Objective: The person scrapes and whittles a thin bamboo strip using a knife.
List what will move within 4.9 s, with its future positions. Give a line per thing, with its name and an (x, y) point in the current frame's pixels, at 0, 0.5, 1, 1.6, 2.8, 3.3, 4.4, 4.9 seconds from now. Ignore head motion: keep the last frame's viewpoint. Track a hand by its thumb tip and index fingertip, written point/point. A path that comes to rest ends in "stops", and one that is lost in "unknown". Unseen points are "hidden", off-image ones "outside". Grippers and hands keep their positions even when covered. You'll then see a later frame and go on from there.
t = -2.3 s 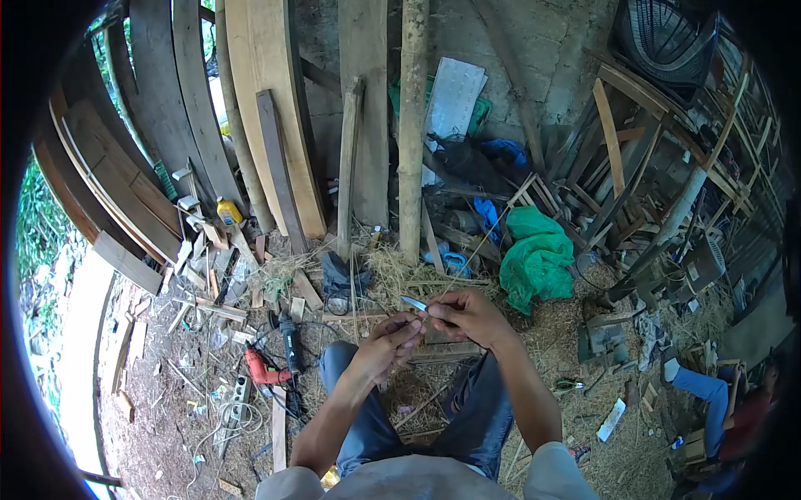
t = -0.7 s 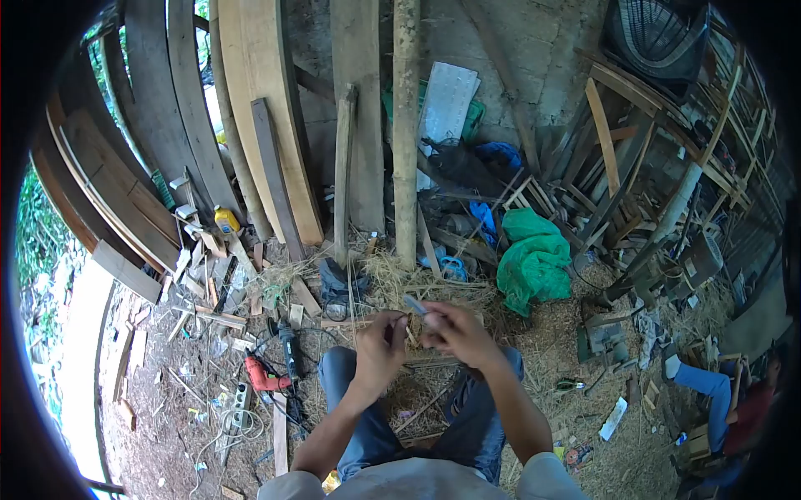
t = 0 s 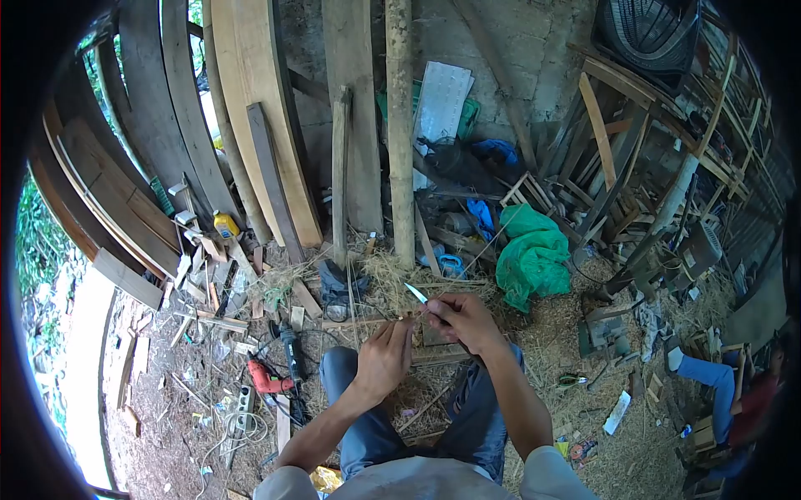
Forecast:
knife with dark handle: (438, 317) (443, 319) (467, 308) (484, 290) (483, 296) (480, 286) (474, 249) (473, 260)
thin bamboo strip: (444, 297) (442, 303) (446, 300) (444, 299) (430, 319) (408, 292) (436, 284) (430, 253)
left hand: (407, 333)/(409, 326) (408, 334)/(406, 329) (398, 343)/(400, 337) (383, 337)/(382, 334) (432, 327)/(431, 327) (399, 289)/(404, 296) (415, 288)/(417, 285) (401, 264)/(402, 260)
right hand: (432, 305)/(423, 310) (435, 302)/(430, 311) (459, 285)/(449, 293) (479, 269)/(468, 274) (475, 265)/(463, 274) (473, 260)/(468, 271) (464, 225)/(461, 233) (469, 241)/(463, 246)

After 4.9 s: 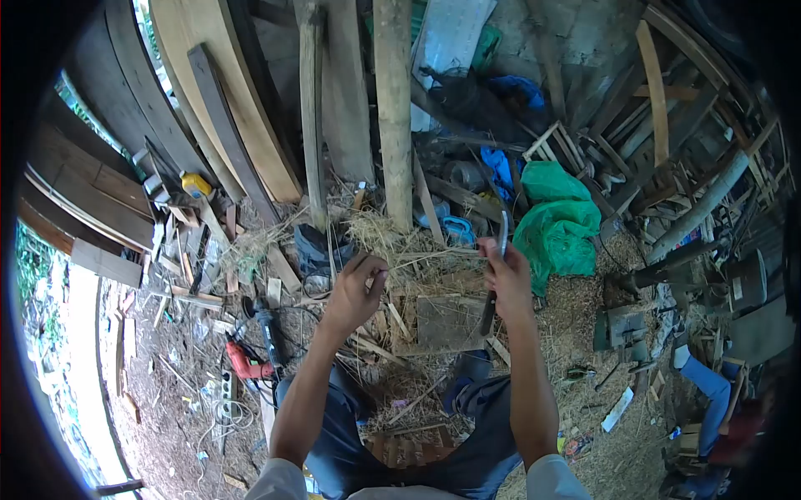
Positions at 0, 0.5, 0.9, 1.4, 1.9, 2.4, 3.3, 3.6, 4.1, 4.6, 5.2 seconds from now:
knife with dark handle: (496, 272) (485, 258) (464, 294) (438, 312) (429, 301) (403, 293) (426, 305) (434, 310) (422, 310) (487, 305) (434, 351)
thin bamboo strip: (428, 257) (408, 255) (415, 273) (407, 291) (390, 280) (375, 268) (429, 264) (420, 275) (392, 290) (403, 310) (423, 329)
left hand: (383, 272)/(384, 266) (363, 262)/(365, 255) (369, 284)/(370, 279) (394, 304)/(394, 299) (375, 290)/(374, 283) (358, 278)/(357, 272) (397, 271)/(394, 268) (403, 280)/(403, 275) (385, 298)/(384, 290) (345, 333)/(344, 325) (389, 351)/(389, 342)
right hand: (492, 242)/(481, 245) (483, 246)/(474, 239) (463, 269)/(454, 255) (422, 292)/(412, 286) (405, 280)/(406, 278) (386, 266)/(379, 266) (410, 264)/(417, 258) (420, 276)/(414, 283) (399, 288)/(400, 288) (480, 273)/(481, 272) (421, 333)/(412, 320)

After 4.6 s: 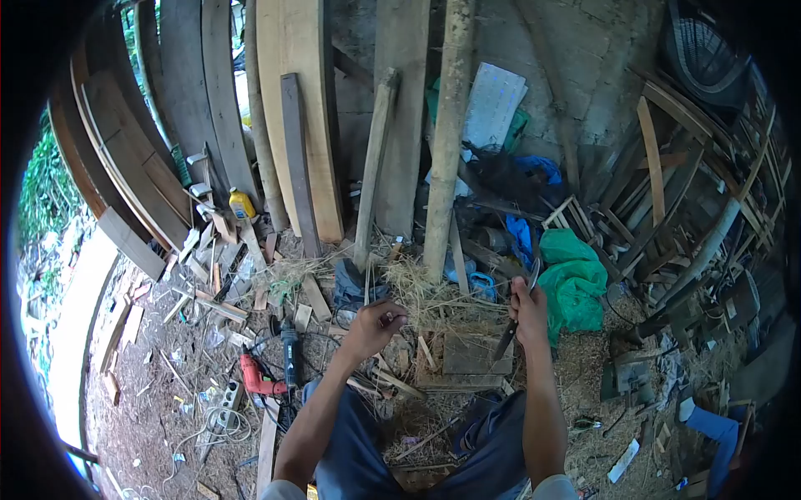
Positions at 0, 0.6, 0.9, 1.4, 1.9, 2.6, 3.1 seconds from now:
knife with dark handle: (521, 306) (479, 340) (464, 352) (473, 355) (479, 344) (498, 330) (534, 316)
thin bamboo strip: (457, 304) (471, 320) (478, 324) (484, 325) (480, 332) (473, 338) (471, 337)
left hand: (404, 319)/(405, 312) (441, 337)/(440, 333) (438, 347)/(437, 344) (442, 353)/(444, 350) (446, 358)/(446, 356) (431, 368)/(432, 366) (403, 375)/(402, 372)
right hand: (517, 278)/(516, 281) (471, 321)/(462, 314) (458, 336)/(448, 332) (463, 338)/(460, 343) (470, 336)/(464, 336) (490, 321)/(486, 328) (527, 309)/(522, 314)

